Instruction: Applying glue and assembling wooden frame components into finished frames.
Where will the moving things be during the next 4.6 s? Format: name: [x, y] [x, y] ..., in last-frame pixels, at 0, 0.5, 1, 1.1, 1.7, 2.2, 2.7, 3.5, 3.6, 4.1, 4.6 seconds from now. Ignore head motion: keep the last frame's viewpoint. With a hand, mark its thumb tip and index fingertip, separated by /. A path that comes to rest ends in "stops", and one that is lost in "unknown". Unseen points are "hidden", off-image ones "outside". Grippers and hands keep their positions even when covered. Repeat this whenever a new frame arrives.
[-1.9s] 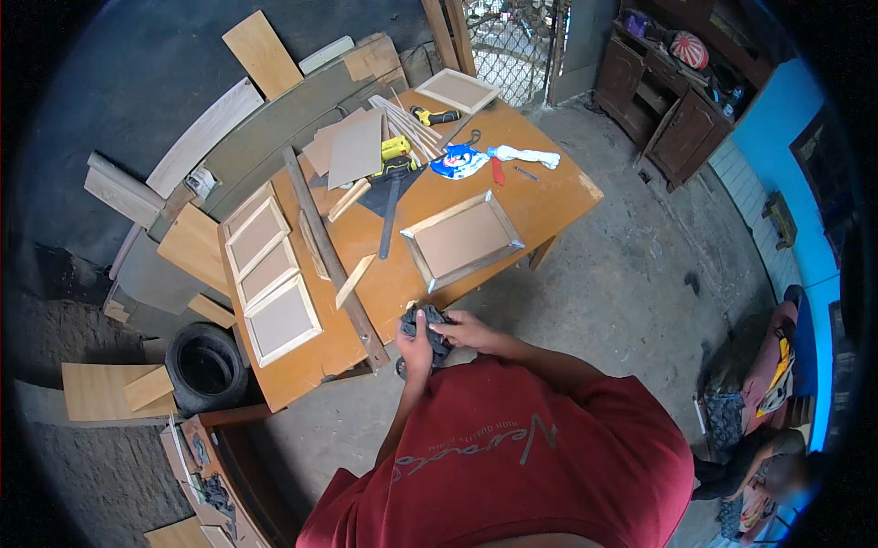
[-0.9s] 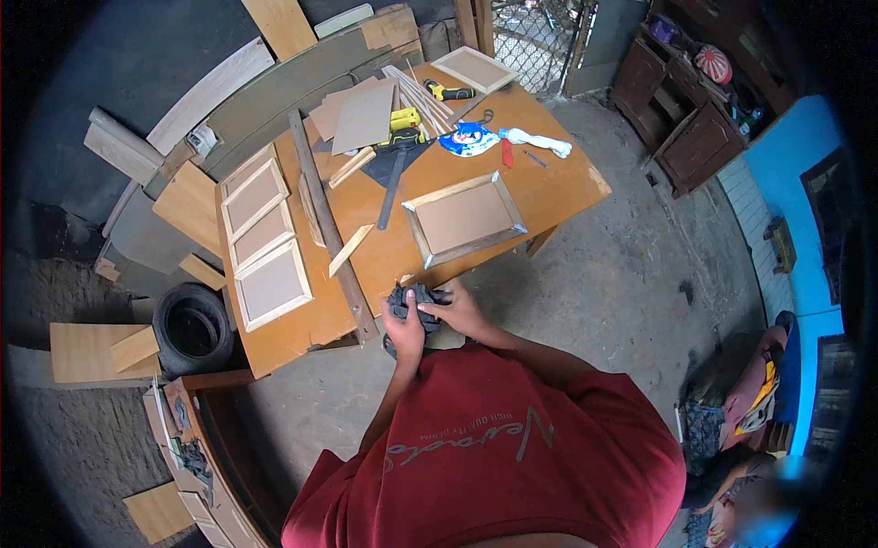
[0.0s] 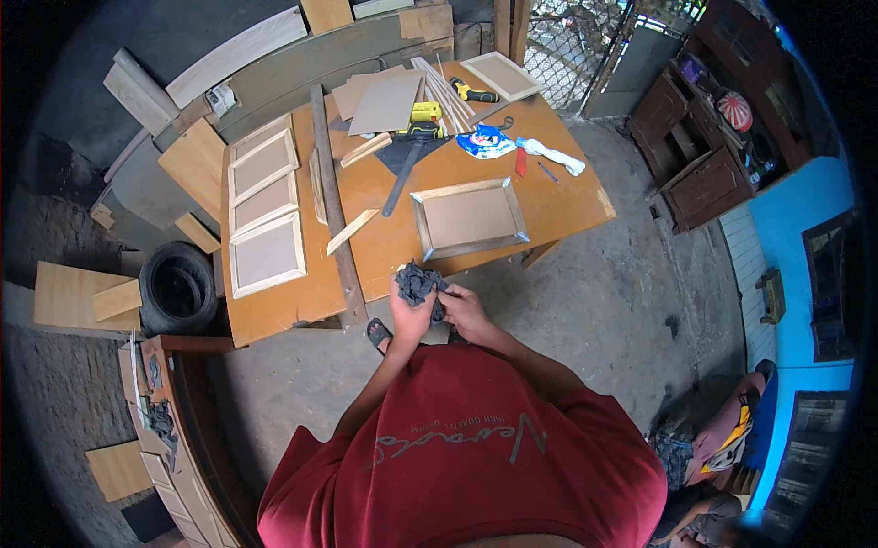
dark grey rag: [420, 288] [396, 293] [433, 287] [434, 286] [410, 282] [424, 286] [426, 282] [352, 198] [335, 173] [340, 125] [340, 125]
wooden frame with glue-smeared corners: [469, 218] [469, 218] [469, 218] [469, 218] [469, 218] [469, 218] [469, 218] [469, 218] [469, 218] [469, 218] [475, 235]
left hand: [435, 287]/[417, 273] [403, 283]/[390, 276] [444, 283]/[432, 272] [447, 283]/[434, 271] [419, 277]/[405, 267] [433, 283]/[420, 273] [435, 278]/[423, 270] [337, 182]/[336, 182] [327, 156]/[321, 159] [379, 161]/[375, 158] [408, 230]/[406, 232]
right hand: [439, 290]/[439, 295] [441, 287]/[428, 297] [448, 296]/[446, 297] [450, 296]/[448, 295] [442, 287]/[432, 288] [446, 296]/[445, 297] [447, 297]/[441, 302] [435, 263]/[437, 271] [440, 254]/[440, 263] [471, 240]/[469, 247] [529, 220]/[535, 221]

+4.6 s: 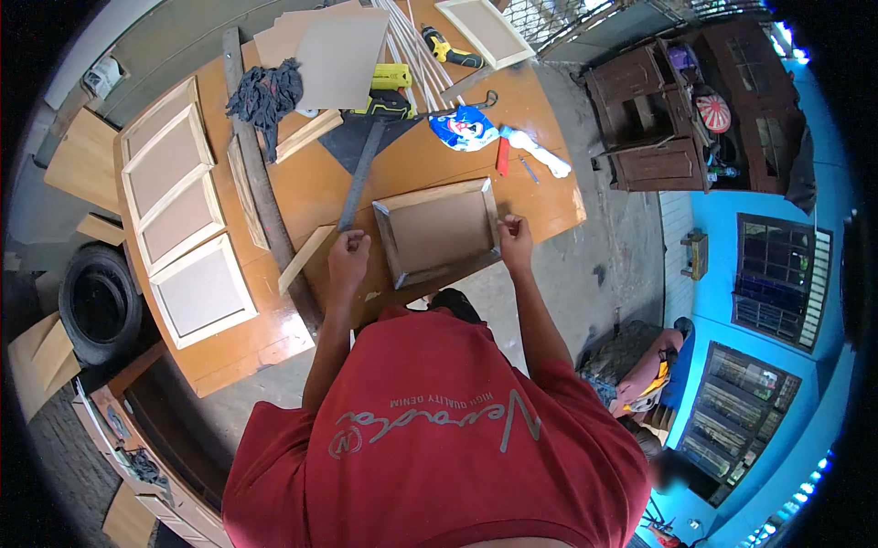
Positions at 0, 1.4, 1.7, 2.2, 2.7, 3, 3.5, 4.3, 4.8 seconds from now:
wooden frame with glue-smeared corners: [438, 232] [429, 226] [393, 224] [232, 250] [211, 243] [210, 243] [209, 250] [192, 276] [192, 276]
left hand: [365, 236]/[360, 234] [385, 255]/[375, 257] [341, 259]/[333, 257] [191, 285]/[189, 281] [177, 272]/[176, 272] [174, 272]/[174, 272] [174, 277]/[175, 277] [208, 327]/[208, 324] [239, 337]/[231, 335]
right hand: [500, 222]/[505, 220] [484, 203]/[474, 197] [462, 207]/[453, 203] [296, 231]/[293, 221] [252, 224]/[253, 215] [250, 226]/[252, 212] [249, 234]/[252, 215] [211, 489]/[219, 481] outside

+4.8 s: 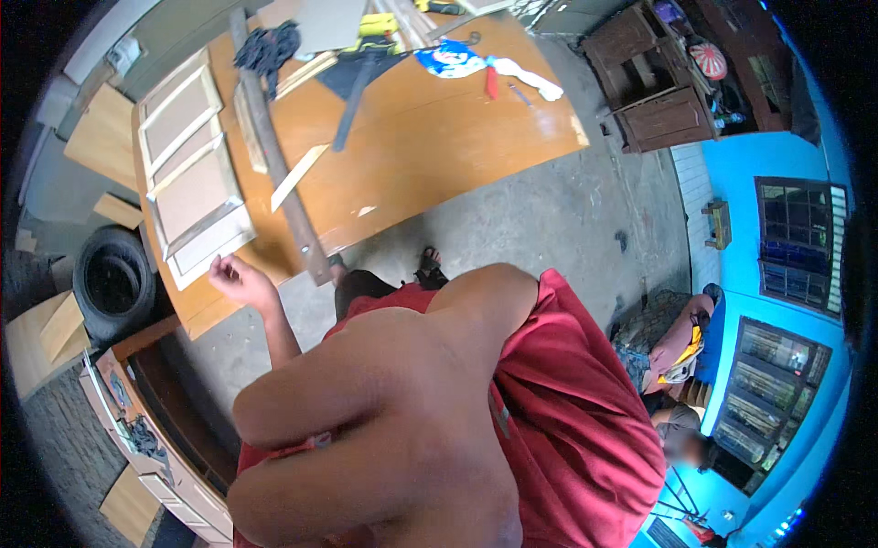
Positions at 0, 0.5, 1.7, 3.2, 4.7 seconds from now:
pale wooden frame with brown backing: [486, 4] [486, 4] [486, 4] [454, 7] [319, 167]
left hand: [229, 260]/[221, 258] [279, 244]/[268, 241] [337, 272]/[326, 274] [393, 318]/[389, 320] [165, 265]/[166, 261]
right hand: outside/[340, 547] [650, 468]/[659, 415] [487, 22]/[501, 25] [512, 22]/[491, 22] [276, 170]/[276, 150]

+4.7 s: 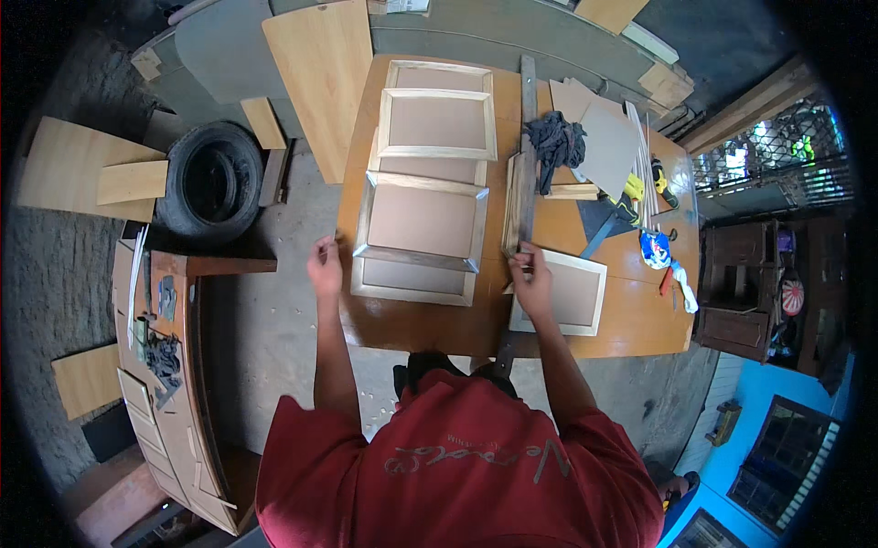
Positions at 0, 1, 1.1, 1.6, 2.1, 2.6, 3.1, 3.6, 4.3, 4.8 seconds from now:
wooden frame with glue-smeared corners: [421, 222] [421, 222] [421, 219] [431, 217] [532, 215] [605, 251] [615, 264] [603, 252] [638, 270] [650, 302]
left hand: [334, 243]/[333, 238] [359, 224]/[358, 220] [359, 222]/[358, 218] [342, 221]/[347, 217] [358, 255]/[351, 251] [365, 256]/[350, 246] [367, 273]/[356, 256] [373, 247]/[362, 228] [428, 299]/[418, 274] [426, 301]/[419, 271]
right hand: [517, 263]/[525, 246] [482, 248]/[488, 232] [479, 245]/[485, 227] [491, 239]/[495, 227] [583, 265]/[579, 255] [630, 311]/[629, 297] [632, 323]/[633, 309] [623, 313]/[623, 298] [639, 321]/[639, 306] [642, 350]/[643, 335]

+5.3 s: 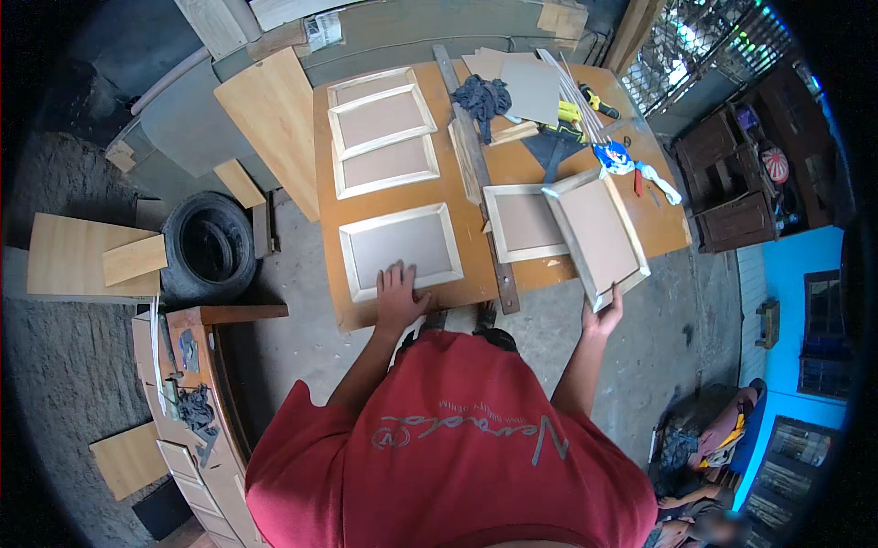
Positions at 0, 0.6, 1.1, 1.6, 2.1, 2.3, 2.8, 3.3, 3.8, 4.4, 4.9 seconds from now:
wooden frame with glue-smeared corners: [598, 236] [593, 225] [606, 213] [644, 233] [658, 273] [656, 289] [654, 286] [631, 245] [591, 228] [581, 222] [569, 214]
pale wooden frame with brown backing: [530, 222] [530, 222] [530, 222] [530, 222] [542, 219] [542, 216] [541, 206] [412, 185] [392, 205] stops
pale wooden frame with greyish backing: [401, 251] [404, 262] [406, 276] stops
left hand: [426, 294]/[412, 266] [431, 309]/[413, 262] [423, 316]/[412, 276] [430, 302]/[414, 269] [505, 241]/[488, 244] [510, 241]/[493, 240] [505, 224]/[498, 219] [369, 222]/[367, 214] [351, 240]/[351, 233] [350, 247]/[349, 240] [345, 241]/[346, 239]
right hand: [617, 288]/[614, 275] [615, 281]/[611, 267] [633, 267]/[629, 253] [660, 283]/[655, 268] [660, 321]/[656, 309] [654, 334]/[649, 323] [648, 333]/[645, 323] [638, 297]/[635, 286] [616, 279]/[612, 269] [607, 275]/[604, 263] unknown

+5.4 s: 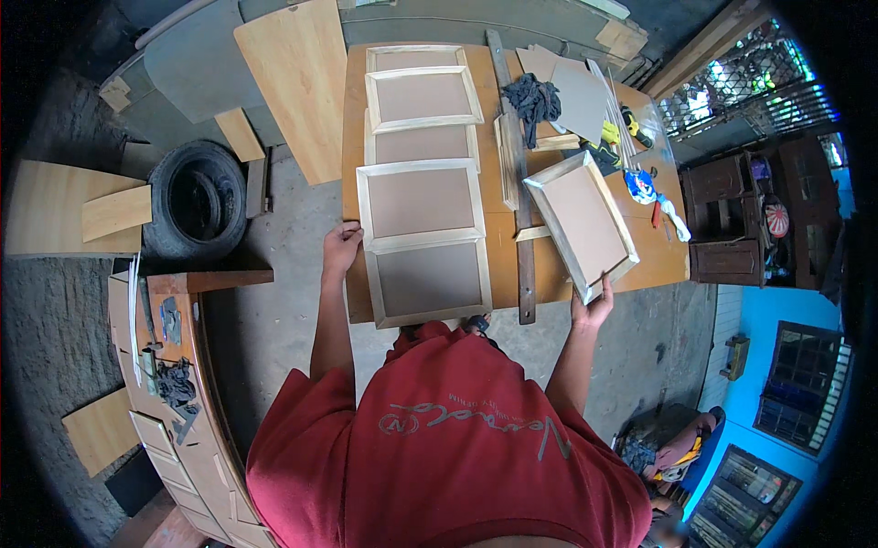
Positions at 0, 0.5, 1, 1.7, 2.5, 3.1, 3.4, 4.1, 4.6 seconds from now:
wooden frame with glue-smeared corners: [583, 225] [500, 175] [434, 164] [424, 254] [426, 260] [428, 282] [426, 290] [428, 294] [427, 298]
left hand: [363, 229]/[361, 225] [368, 190]/[377, 194] [363, 192]/[368, 192] [364, 292]/[366, 291] [367, 300]/[367, 296] [374, 322]/[373, 318] [375, 326]/[371, 319] [376, 318]/[378, 324] [378, 319]/[379, 324]
right hand: [607, 279]/[602, 264] [552, 212]/[544, 203] [492, 176]/[483, 173] [489, 254]/[495, 237] [486, 262]/[497, 247] [487, 280]/[497, 264] [484, 287]/[498, 271] [481, 289]/[495, 271] [480, 298]/[493, 279]

